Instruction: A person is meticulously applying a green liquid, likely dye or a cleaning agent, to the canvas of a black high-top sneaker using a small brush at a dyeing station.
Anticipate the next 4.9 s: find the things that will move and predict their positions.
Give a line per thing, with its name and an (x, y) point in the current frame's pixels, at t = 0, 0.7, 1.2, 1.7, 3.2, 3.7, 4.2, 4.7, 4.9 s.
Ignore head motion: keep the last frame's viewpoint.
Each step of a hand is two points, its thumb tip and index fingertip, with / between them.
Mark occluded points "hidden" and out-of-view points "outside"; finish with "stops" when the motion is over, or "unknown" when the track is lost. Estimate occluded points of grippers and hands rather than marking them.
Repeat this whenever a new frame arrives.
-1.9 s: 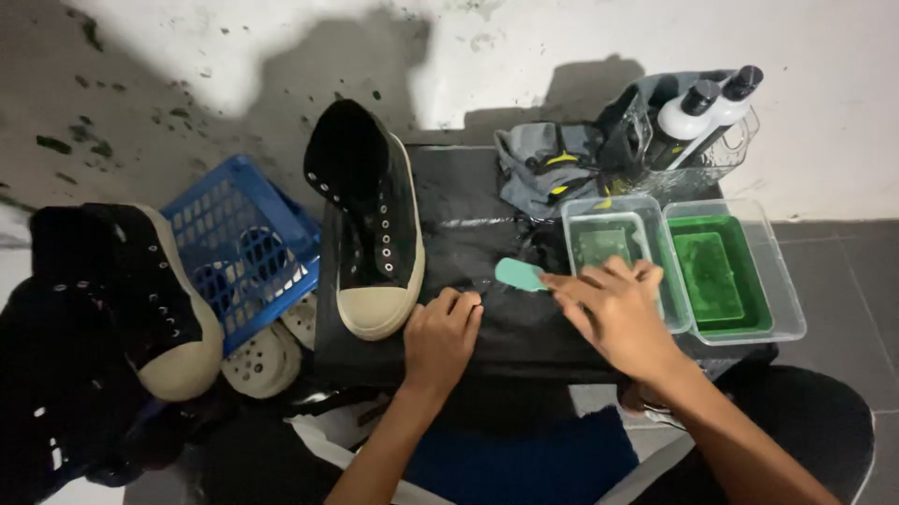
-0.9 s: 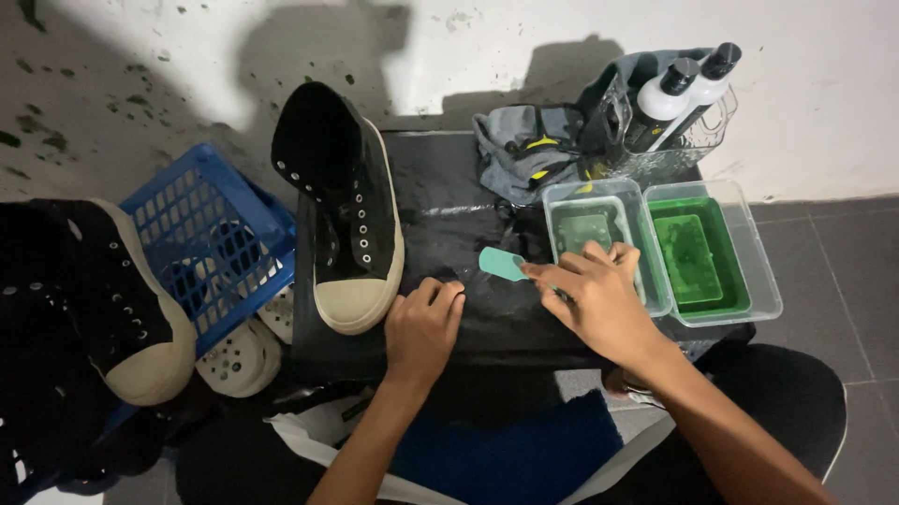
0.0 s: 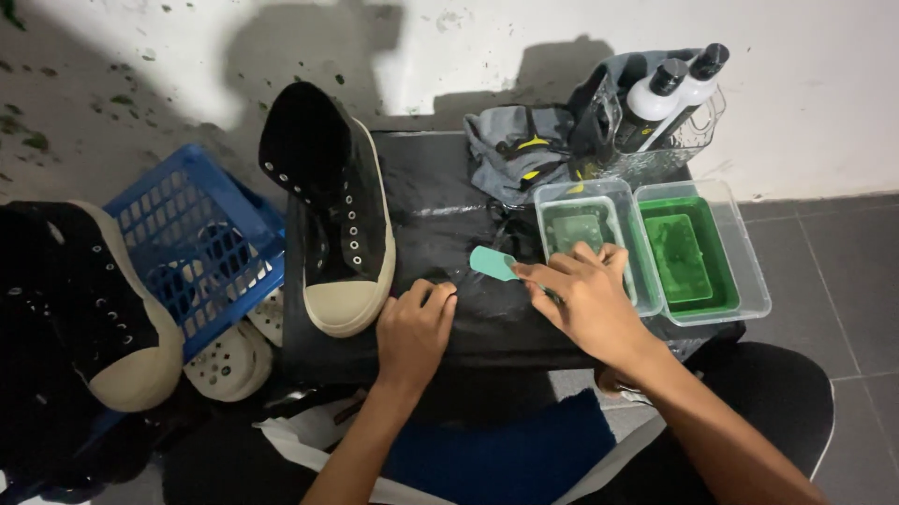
small mint-green brush: (501, 265) (494, 274) (499, 270) (499, 269) (497, 269) (497, 275) (498, 272) (513, 260) (490, 283)
right hand: (526, 280)/(522, 281) (517, 293)/(518, 296) (523, 285)/(513, 278) (524, 284)/(513, 278) (519, 287)/(520, 288) (525, 278)/(535, 304) (521, 289)/(518, 288) (536, 273)/(543, 283) (514, 307)/(505, 292)

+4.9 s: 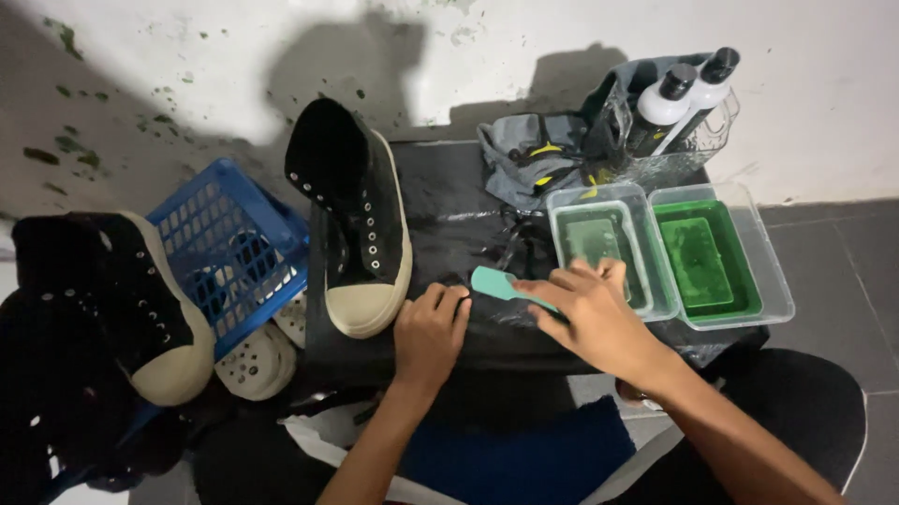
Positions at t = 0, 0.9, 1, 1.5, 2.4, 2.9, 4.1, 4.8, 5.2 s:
small mint-green brush: (503, 286) (509, 275) (516, 272) (494, 293) (515, 268) (543, 241) (503, 282) (507, 277) (509, 271)
left hand: (470, 302)/(465, 294) (469, 302)/(465, 299) (468, 303)/(465, 299) (467, 299)/(461, 298) (462, 306)/(458, 307) (448, 315)/(449, 316) (465, 307)/(462, 301) (458, 308)/(456, 307) (459, 307)/(451, 319)
right hand: (527, 309)/(517, 295) (536, 294)/(532, 290) (546, 292)/(534, 284) (521, 309)/(519, 307) (541, 292)/(545, 293) (568, 271)/(558, 258) (530, 305)/(522, 294) (528, 295)/(533, 296) (531, 294)/(528, 288)

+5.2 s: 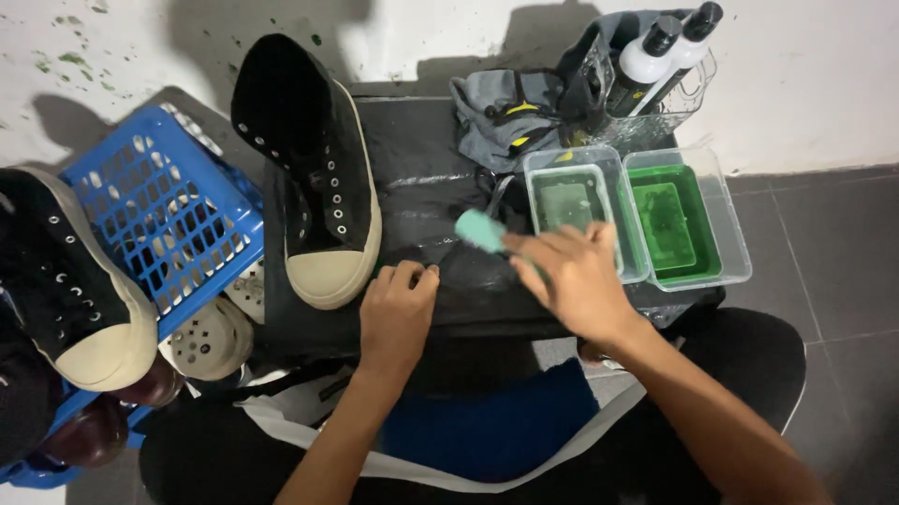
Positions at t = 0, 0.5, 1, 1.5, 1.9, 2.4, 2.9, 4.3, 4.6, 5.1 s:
small mint-green brush: (489, 234) (477, 252) (490, 235) (484, 243) (498, 241) (488, 243) (464, 260) (472, 250) stops
left hand: (433, 274)/(425, 286) (435, 266)/(430, 273) (440, 269)/(433, 262) (432, 272)/(429, 267) (435, 260)/(426, 283) (433, 270)/(427, 263) (431, 262)/(434, 267) (431, 266)/(422, 272) stops
right hand: (512, 258)/(507, 252) (504, 271)/(495, 264) (513, 256)/(515, 252) (509, 267)/(503, 262) (526, 281)/(506, 256) (512, 291)/(501, 248) (498, 318)/(472, 275) (501, 299)/(475, 263) (497, 305)/(472, 268) (508, 301)/(482, 263)

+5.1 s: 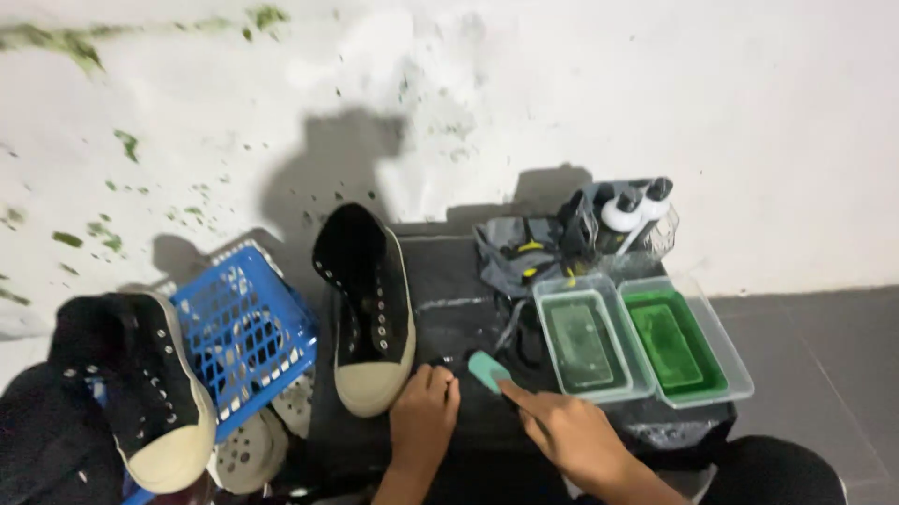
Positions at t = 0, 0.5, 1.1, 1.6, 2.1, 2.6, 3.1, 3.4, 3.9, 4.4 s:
small mint-green brush: (493, 375) (575, 333) (486, 378) (484, 378) (492, 376) (508, 361) (485, 387) (485, 383) (491, 378) (491, 376)
right hand: (522, 417)/(498, 381) (599, 365)/(589, 337) (521, 420)/(498, 371) (510, 422)/(493, 380) (522, 420)/(505, 379) (530, 412)/(517, 365) (510, 433)/(493, 390) (516, 424)/(495, 384) stops

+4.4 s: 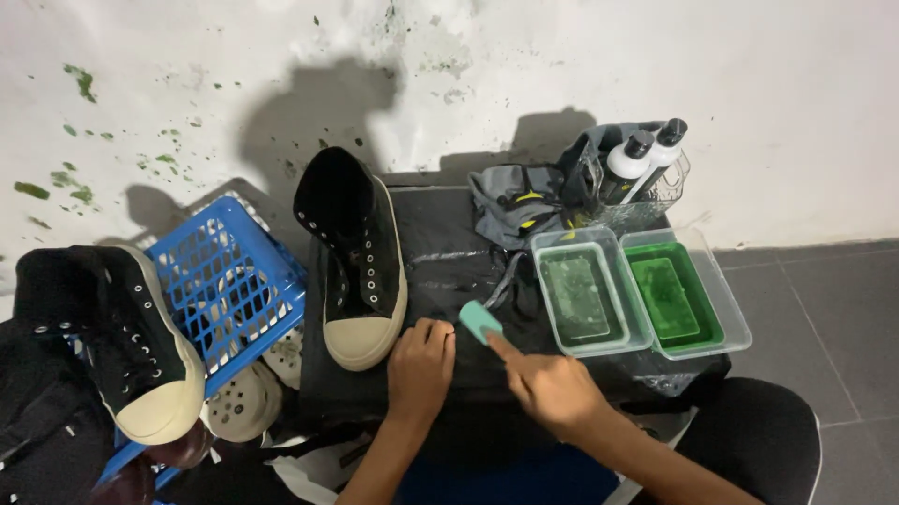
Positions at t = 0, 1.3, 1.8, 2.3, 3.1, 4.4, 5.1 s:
small mint-green brush: (485, 325) (484, 326) (503, 313) (493, 318) (478, 329) (494, 312) (493, 312)
right hand: (511, 372)/(490, 331) (517, 373)/(491, 334) (526, 363)/(509, 319) (522, 368)/(498, 323) (505, 380)/(478, 335) (512, 362)/(495, 320) (511, 363)/(493, 316)

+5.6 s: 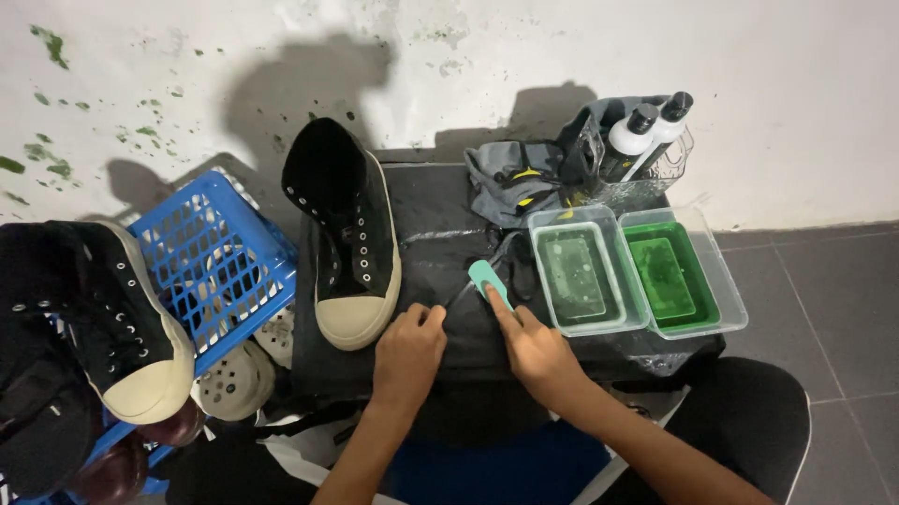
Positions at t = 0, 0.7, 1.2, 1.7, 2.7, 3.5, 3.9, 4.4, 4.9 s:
small mint-green brush: (489, 283) (480, 292) (481, 291) (488, 290) (476, 300) (470, 303) (481, 294) stops
left hand: (435, 326)/(437, 319) (430, 329)/(448, 299) (424, 326)/(448, 299) (432, 329)/(451, 305) (436, 318)/(445, 301) (434, 329)/(446, 313) (428, 326)/(440, 315) (404, 325)/(427, 301) (417, 358)/(412, 354)
right hand: (508, 336)/(490, 286) (500, 348)/(483, 298) (496, 349)/(483, 298) (521, 335)/(497, 297) (504, 351)/(490, 301) (504, 358)/(485, 305) (517, 352)/(490, 306) stops

